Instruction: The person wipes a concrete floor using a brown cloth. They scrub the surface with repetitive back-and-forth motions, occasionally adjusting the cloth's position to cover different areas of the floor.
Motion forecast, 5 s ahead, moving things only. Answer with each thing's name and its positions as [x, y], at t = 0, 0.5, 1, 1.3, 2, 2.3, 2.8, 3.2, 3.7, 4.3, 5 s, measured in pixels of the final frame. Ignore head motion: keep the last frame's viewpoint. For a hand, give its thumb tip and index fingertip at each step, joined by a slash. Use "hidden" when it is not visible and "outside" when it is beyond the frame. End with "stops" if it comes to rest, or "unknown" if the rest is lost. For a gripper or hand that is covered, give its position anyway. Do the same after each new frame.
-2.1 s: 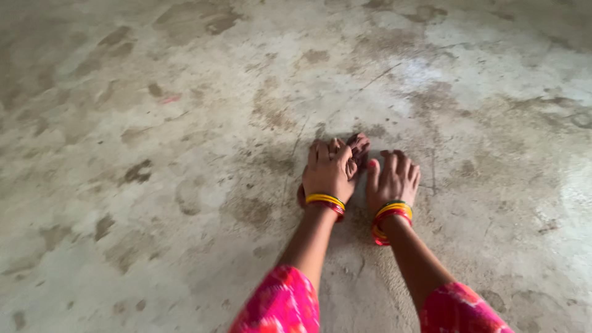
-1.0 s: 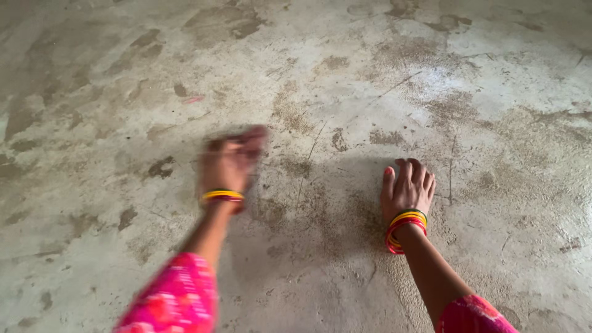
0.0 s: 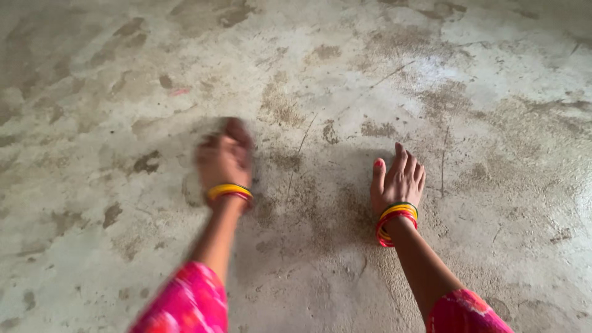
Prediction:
brown cloth: [232, 154] [249, 155] [341, 175] [196, 152] [307, 182] [213, 166] [310, 237] [181, 204] [382, 244] [210, 193] [364, 295]
left hand: [237, 142]/[245, 147] [244, 143]/[249, 145] [342, 176]/[337, 158] [202, 136]/[203, 134] [310, 172]/[312, 176] [222, 176]/[206, 166] [326, 240]/[333, 225] [198, 211]/[180, 197] [397, 237]/[383, 211] [233, 203]/[212, 196] [345, 258]/[350, 250]
right hand: [378, 162]/[399, 145] [377, 162]/[393, 150] [375, 161]/[391, 150] [375, 162]/[389, 151] [383, 165]/[394, 154] [377, 178]/[389, 164] [444, 242]/[455, 234] [446, 220]/[457, 210] [560, 279]/[554, 274] [409, 236]/[427, 217] [374, 304]/[387, 245]

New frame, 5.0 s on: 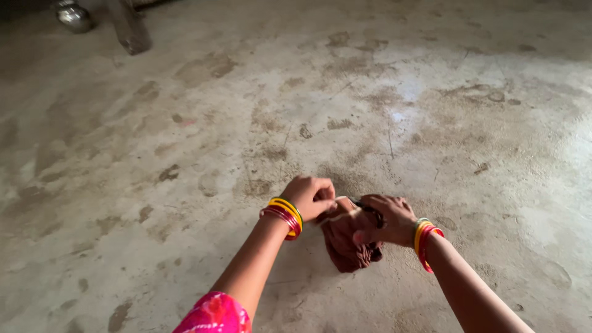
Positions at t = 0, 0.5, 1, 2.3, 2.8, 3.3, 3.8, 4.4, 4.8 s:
brown cloth: [351, 234] [373, 136] [344, 259] [290, 207] [380, 223] [475, 230] [303, 243] [457, 266] [388, 213]
left hand: [329, 203]/[332, 198] [370, 77]/[362, 72] [328, 184]/[324, 164] [283, 157]/[270, 159] [294, 180]/[285, 168] [307, 185]/[288, 166] [303, 187]/[286, 170] [318, 191]/[307, 176] [319, 183]/[305, 172]
right hand: [359, 238]/[361, 195] [383, 115]/[395, 105] [357, 216]/[371, 180] [277, 213]/[282, 202] [399, 227]/[363, 193] [460, 238]/[469, 216] [292, 251]/[280, 218] [469, 267]/[447, 226] [417, 237]/[393, 203]

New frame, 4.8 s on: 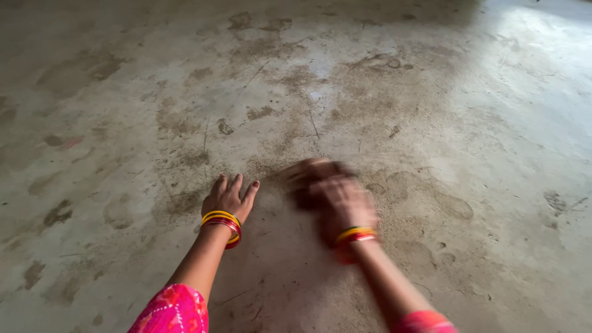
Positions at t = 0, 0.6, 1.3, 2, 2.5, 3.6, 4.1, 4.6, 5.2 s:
brown cloth: [328, 194] [281, 207] [313, 194] [434, 193] [364, 167] [437, 188] [324, 172] [308, 194] [332, 204]
left hand: [255, 183]/[237, 174] [256, 176]/[243, 178] [242, 173]/[225, 170] [256, 187]/[230, 173] [259, 172]/[239, 162] [257, 182]/[233, 171] [230, 162]/[222, 169] [287, 232]/[266, 175] [357, 224]/[345, 190]
right hand: [358, 211]/[331, 184] [289, 228]/[265, 195] [321, 206]/[296, 182] [399, 187]/[417, 163] [373, 187]/[358, 151] [425, 201]/[431, 170] [332, 186]/[322, 158] [301, 191]/[303, 179] [386, 175]/[379, 177]

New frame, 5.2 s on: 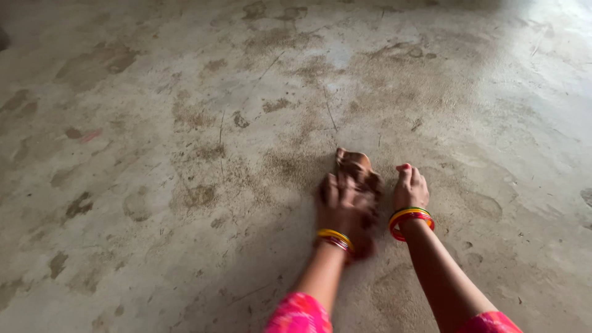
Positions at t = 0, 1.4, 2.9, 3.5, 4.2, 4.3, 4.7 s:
brown cloth: [352, 196] [185, 202] [301, 194] [426, 200] [484, 186] [449, 199] [309, 180]
left hand: [379, 216]/[367, 182] [220, 209]/[204, 191] [286, 179]/[273, 187] [295, 188]/[275, 174] [300, 175]/[277, 188] [302, 178]/[277, 187] [293, 173]/[276, 184]
right hand: [409, 166]/[401, 169] [356, 174]/[368, 159] [295, 225]/[288, 196] [440, 186]/[423, 167] [469, 194]/[485, 171] [448, 203]/[455, 178] [304, 203]/[297, 176]

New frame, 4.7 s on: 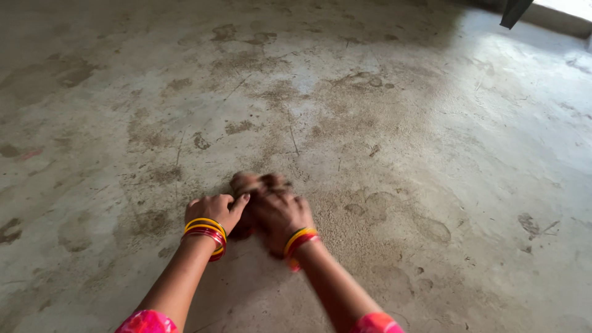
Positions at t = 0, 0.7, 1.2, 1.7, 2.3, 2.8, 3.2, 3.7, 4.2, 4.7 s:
brown cloth: [263, 205] [292, 253] [289, 229] [286, 192] [287, 208] [251, 242] [366, 196] [239, 227] [383, 211] [256, 228]
left hand: [247, 197]/[231, 209] [286, 223]/[277, 194] [287, 185]/[297, 167] [282, 159]/[266, 94] [247, 191]/[223, 179] [243, 202]/[216, 193] [232, 208]/[211, 202] [225, 198]/[207, 210] [240, 211]/[209, 199] [229, 199]/[208, 206]
right hand: [257, 229]/[251, 201] [281, 270]/[283, 236] [289, 206]/[292, 188] [301, 176]/[304, 142] [281, 246]/[282, 213] [214, 284]/[209, 259] [358, 214]/[365, 194] [214, 271]/[210, 240] [357, 226]/[373, 210] [248, 260]/[243, 239]

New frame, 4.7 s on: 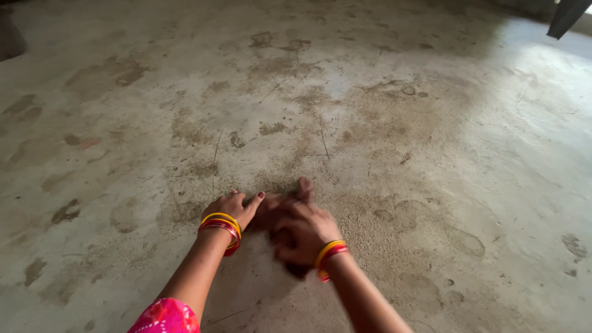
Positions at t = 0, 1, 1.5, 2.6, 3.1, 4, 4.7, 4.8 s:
brown cloth: [288, 222] [322, 244] [275, 278] [358, 229] [253, 265] [236, 246] [310, 227] [269, 229]
left hand: [262, 193]/[242, 199] [272, 208]/[240, 194] [269, 206]/[238, 192] [275, 210]/[239, 201] [270, 213]/[241, 204] [263, 201]/[241, 209] [269, 196]/[245, 192] [267, 192]/[243, 183]
right hand: [279, 252]/[275, 232] [325, 289]/[317, 264] [298, 306]/[270, 273] [375, 251]/[370, 220] [270, 290]/[260, 268] [239, 271]/[225, 239] [304, 239]/[301, 225] [264, 258]/[263, 238]

